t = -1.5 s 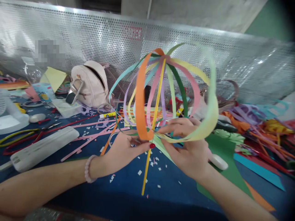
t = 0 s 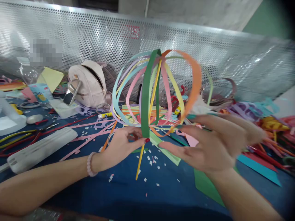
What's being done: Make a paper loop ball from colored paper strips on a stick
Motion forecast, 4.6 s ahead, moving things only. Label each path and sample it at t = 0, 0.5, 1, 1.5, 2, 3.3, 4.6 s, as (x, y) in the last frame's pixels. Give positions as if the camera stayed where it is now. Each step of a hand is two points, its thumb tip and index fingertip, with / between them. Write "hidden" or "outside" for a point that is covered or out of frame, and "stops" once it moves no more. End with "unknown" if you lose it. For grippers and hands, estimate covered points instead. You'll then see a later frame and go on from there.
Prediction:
multicolored paper loop ball on yellow stick: (152, 101) (154, 104) (153, 107) (129, 96) (128, 95) (138, 100) (134, 95)
left hand: (146, 139)/(143, 141) (150, 144)/(147, 146) (149, 142)/(146, 144) (136, 120)/(135, 120) (135, 119)/(136, 119) (144, 133)/(142, 139) (140, 123)/(139, 129)
right hand: (162, 139)/(176, 128) (156, 130)/(153, 133) (155, 130)/(150, 131) (157, 126)/(157, 123) (140, 144)/(143, 153) (141, 141)/(143, 146) (139, 144)/(141, 151)

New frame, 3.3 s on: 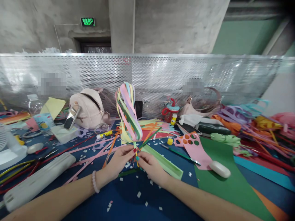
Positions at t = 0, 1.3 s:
left hand: (137, 150)/(136, 156) (132, 141)/(133, 146)

